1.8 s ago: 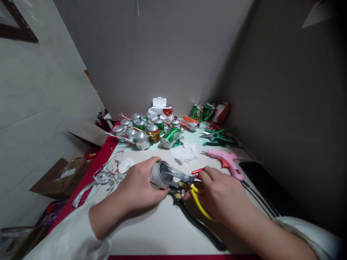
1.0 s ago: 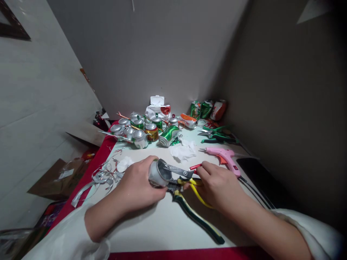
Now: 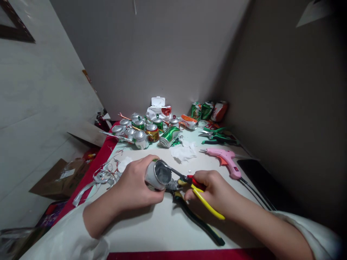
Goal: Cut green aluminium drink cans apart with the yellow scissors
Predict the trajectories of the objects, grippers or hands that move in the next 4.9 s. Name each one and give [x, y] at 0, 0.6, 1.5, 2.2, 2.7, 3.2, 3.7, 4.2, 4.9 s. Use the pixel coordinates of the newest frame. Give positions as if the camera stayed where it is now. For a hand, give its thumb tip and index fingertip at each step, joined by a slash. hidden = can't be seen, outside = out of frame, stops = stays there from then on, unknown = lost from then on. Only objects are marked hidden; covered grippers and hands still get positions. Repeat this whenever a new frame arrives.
green and silver drink can with open top: [157, 175] [156, 176] [156, 175] [160, 177] [156, 179] [152, 174] [155, 165] [160, 171] [162, 177]
left hand: [160, 187]/[164, 169] [155, 189]/[162, 170] [159, 187]/[163, 166] [163, 188]/[165, 170] [160, 193]/[165, 169] [154, 189]/[161, 171] [158, 175]/[158, 152] [158, 183]/[162, 160] [159, 191]/[165, 169]
right hand: [182, 194]/[200, 194] [188, 201]/[202, 207] [181, 193]/[194, 183] [188, 186]/[199, 191] [187, 205]/[206, 210] [188, 186]/[198, 217] [181, 187]/[190, 203] [181, 186]/[192, 181] [184, 197]/[202, 199]

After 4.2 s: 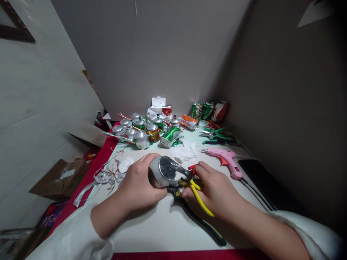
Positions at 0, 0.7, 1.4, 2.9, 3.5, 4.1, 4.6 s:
green and silver drink can with open top: [162, 171] [163, 177] [163, 179] [159, 168] [165, 172] [165, 174] [167, 176]
scissors with yellow and red handles: [193, 179] [198, 187] [203, 190] [193, 185] [193, 183] [195, 186] [198, 188]
left hand: [159, 183]/[163, 160] [161, 191]/[167, 169] [160, 193]/[167, 172] [162, 178]/[163, 155] [168, 182]/[163, 155] [165, 185]/[166, 164] [171, 187]/[170, 167]
right hand: [183, 186]/[193, 181] [186, 197]/[203, 199] [197, 203]/[212, 208] [185, 195]/[186, 194] [179, 194]/[195, 190] [182, 196]/[198, 194] [187, 200]/[202, 202]

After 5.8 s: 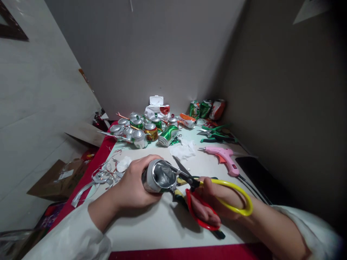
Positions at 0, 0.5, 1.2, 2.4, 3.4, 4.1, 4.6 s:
green and silver drink can with open top: [158, 176] [159, 172] [161, 176] [152, 177] [159, 169] [161, 175] [160, 183]
scissors with yellow and red handles: [198, 188] [190, 183] [195, 187] [195, 190] [188, 181] [194, 188] [202, 197]
left hand: [158, 188]/[165, 165] [160, 184]/[163, 163] [164, 188]/[167, 173] [152, 190]/[161, 172] [158, 181]/[162, 156] [163, 189]/[168, 173] [159, 198]/[167, 181]
right hand: [207, 176]/[209, 221] [179, 202]/[193, 186] [185, 200]/[203, 201] [201, 177]/[206, 223] [175, 198]/[186, 183] [184, 202]/[197, 200] [211, 199]/[206, 227]

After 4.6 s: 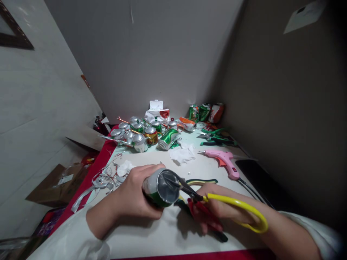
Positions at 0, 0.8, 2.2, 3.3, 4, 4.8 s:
green and silver drink can with open top: [160, 187] [156, 174] [162, 175] [159, 181] [160, 174] [160, 179]
scissors with yellow and red handles: [201, 200] [189, 186] [191, 184] [197, 196] [193, 182] [194, 189]
left hand: [160, 202]/[167, 185] [153, 185]/[161, 163] [162, 185]/[162, 168] [167, 193]/[161, 168] [163, 187]/[161, 160] [161, 192]/[167, 174]
right hand: [210, 202]/[206, 230] [184, 204]/[188, 193] [182, 194]/[194, 188] [200, 205]/[196, 217] [182, 200]/[193, 184] [182, 202]/[199, 195]

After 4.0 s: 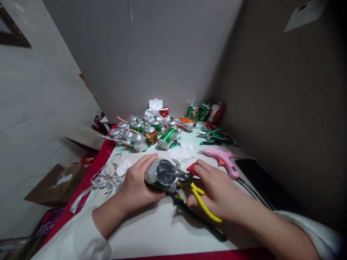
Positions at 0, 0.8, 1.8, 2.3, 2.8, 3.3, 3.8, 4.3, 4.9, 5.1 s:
green and silver drink can with open top: [159, 174] [160, 179] [156, 183] [158, 180] [160, 181] [161, 184] [160, 188] [159, 189] [160, 177] [157, 176]
scissors with yellow and red handles: [192, 182] [193, 188] [196, 197] [195, 193] [191, 187] [194, 194] [198, 197] [200, 199] [190, 186] [186, 187]
left hand: [162, 187]/[161, 160] [161, 192]/[166, 174] [159, 197]/[165, 177] [157, 194]/[164, 170] [160, 195]/[167, 174] [160, 200]/[169, 179] [159, 203]/[169, 180] [158, 205]/[168, 185] [164, 190]/[159, 148] [155, 189]/[165, 165]
right hand: [182, 200]/[192, 184] [181, 202]/[198, 195] [204, 200]/[195, 220] [195, 201]/[188, 208] [179, 203]/[191, 189] [183, 209]/[196, 200] [189, 214]/[201, 212] [205, 210]/[204, 217] [184, 184]/[188, 207] [179, 204]/[184, 197]

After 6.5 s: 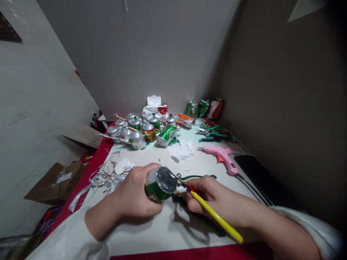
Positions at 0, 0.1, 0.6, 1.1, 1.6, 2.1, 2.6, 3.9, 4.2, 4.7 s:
green and silver drink can with open top: [160, 184] [159, 185] [159, 185] [159, 181] [158, 180] [162, 184] [162, 187] [163, 179] [163, 169] [159, 171]
scissors with yellow and red handles: [192, 192] [192, 193] [192, 193] [189, 183] [190, 182] [190, 185] [193, 191] [193, 185] [192, 181] [189, 178]
left hand: [156, 200]/[166, 178] [155, 201]/[165, 180] [154, 201]/[163, 186] [157, 196]/[165, 173] [159, 192]/[165, 169] [159, 199]/[168, 179] [162, 203]/[169, 185] [159, 190]/[165, 157] [160, 181]/[151, 141] [154, 186]/[158, 157]
right hand: [182, 208]/[194, 206] [182, 209]/[196, 207] [185, 211]/[198, 210] [180, 198]/[187, 185] [179, 196]/[189, 183] [181, 195]/[193, 187] [183, 205]/[196, 198] [186, 189]/[199, 203] [189, 174]/[191, 202] [180, 199]/[186, 178]

